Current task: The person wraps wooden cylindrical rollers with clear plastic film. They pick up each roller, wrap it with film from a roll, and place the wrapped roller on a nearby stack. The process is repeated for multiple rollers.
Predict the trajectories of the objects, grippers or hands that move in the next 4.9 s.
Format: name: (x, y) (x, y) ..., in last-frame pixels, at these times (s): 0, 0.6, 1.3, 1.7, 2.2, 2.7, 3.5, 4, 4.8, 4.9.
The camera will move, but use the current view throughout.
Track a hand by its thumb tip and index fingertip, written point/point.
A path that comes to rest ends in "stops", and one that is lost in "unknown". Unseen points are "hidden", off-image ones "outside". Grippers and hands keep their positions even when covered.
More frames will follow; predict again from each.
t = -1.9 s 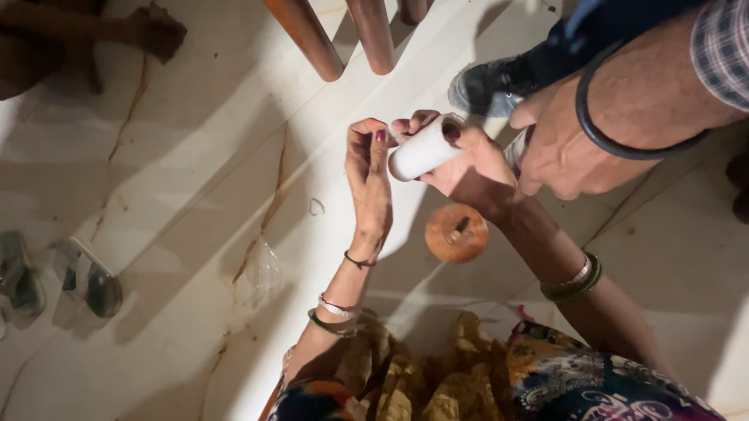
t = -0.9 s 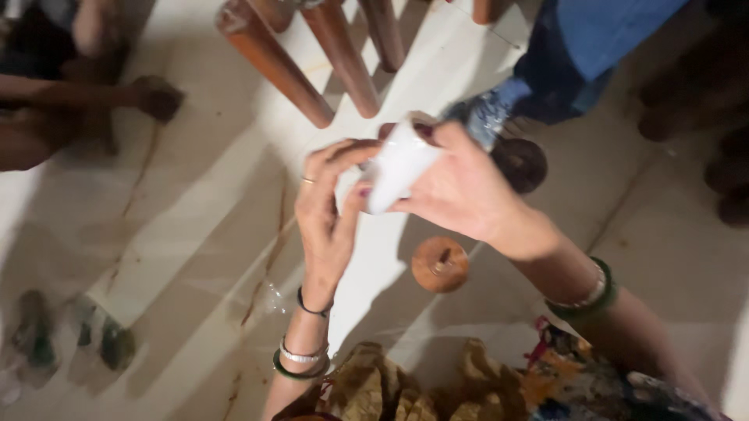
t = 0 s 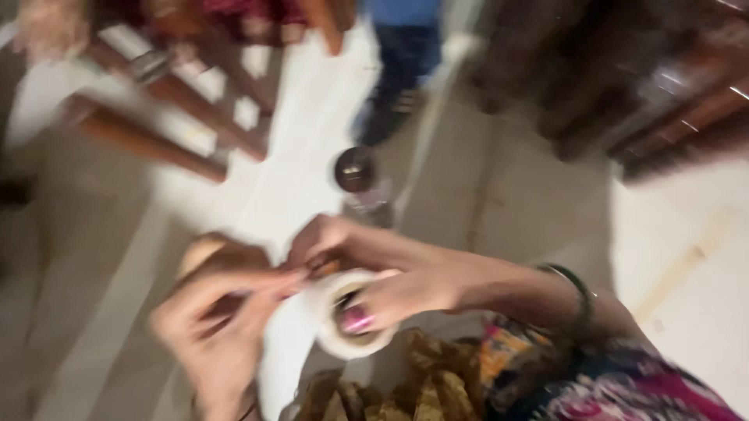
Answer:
white roll of plastic film: (355, 312) (359, 286) (378, 271) (365, 311) (359, 314) (345, 309) (328, 289) (322, 286) (370, 331) (375, 324)
orange-brown wooden roller: (326, 269) (326, 269) (326, 269) (311, 279) (293, 272) (271, 280) (281, 306) (279, 308) (264, 330) (252, 340)
left hand: (294, 275)/(274, 257) (245, 263)/(240, 264) (350, 331)/(334, 261) (330, 257)/(269, 247) (318, 246)/(279, 241) (282, 250)/(215, 265) (306, 305)/(268, 287) (308, 304)/(262, 290) (257, 330)/(237, 313) (233, 353)/(215, 323)
right hand: (355, 306)/(306, 264) (361, 300)/(331, 253) (369, 283)/(335, 245) (366, 315)/(338, 245) (350, 323)/(337, 266) (335, 320)/(319, 267) (323, 300)/(291, 277) (322, 298)/(297, 277) (365, 356)/(360, 303) (361, 360)/(361, 308)

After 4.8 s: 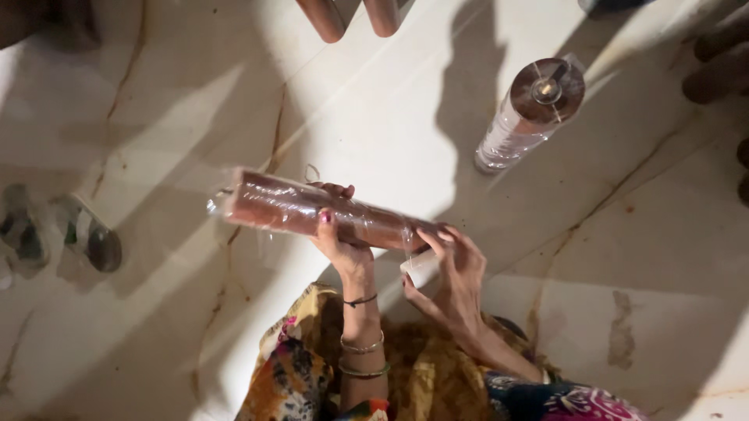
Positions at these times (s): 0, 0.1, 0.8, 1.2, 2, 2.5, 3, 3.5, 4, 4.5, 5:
white roll of plastic film: (424, 265) (436, 262) (488, 261) (504, 236) (540, 286) (535, 318) outside (646, 319) (639, 336) (611, 307) (575, 301)
orange-brown wooden roller: (334, 216) (327, 223) (336, 267) (390, 298) (411, 306) (351, 272) (330, 240) (559, 212) (608, 100) (636, 106) (651, 115)
left hand: (328, 213)/(312, 187) (307, 225)/(296, 188) (193, 299)/(233, 205) (267, 291)/(347, 224) (366, 318)/(354, 213) (401, 331)/(441, 230) (362, 252)/(364, 166) (566, 242)/(524, 179) (598, 139)/(554, 111) (598, 156)/(546, 119) (381, 48)/(335, 21)
right hand: (406, 283)/(429, 236) (405, 286)/(433, 242) (533, 292)/(542, 261) (530, 282)/(528, 245) (501, 329)/(534, 257) (509, 362)/(506, 293) outside (618, 306)/(635, 292) (629, 317)/(632, 310) (602, 295)/(607, 285) (573, 275)/(569, 272)

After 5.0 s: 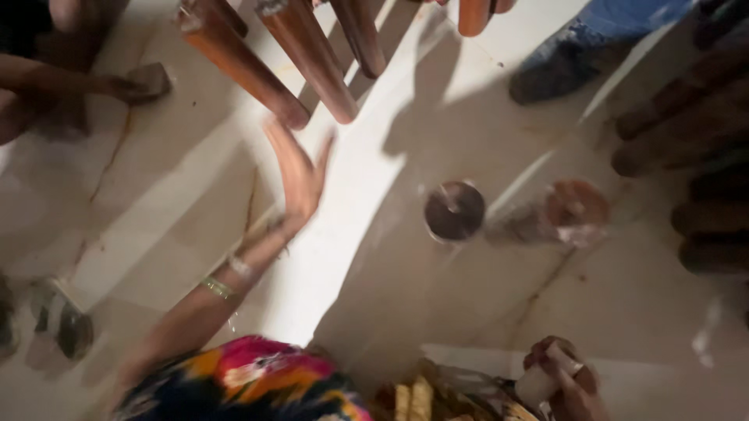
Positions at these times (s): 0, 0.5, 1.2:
white roll of plastic film: (545, 374) (500, 388) (340, 198)
dark-topped wooden roller: (311, 58) (319, 138) (297, 263)
left hand: (337, 144)/(294, 122) (342, 145)/(333, 124) (287, 268)/(302, 210)
right hand: (540, 347)/(537, 342) (509, 345)/(505, 333) (380, 149)/(339, 166)

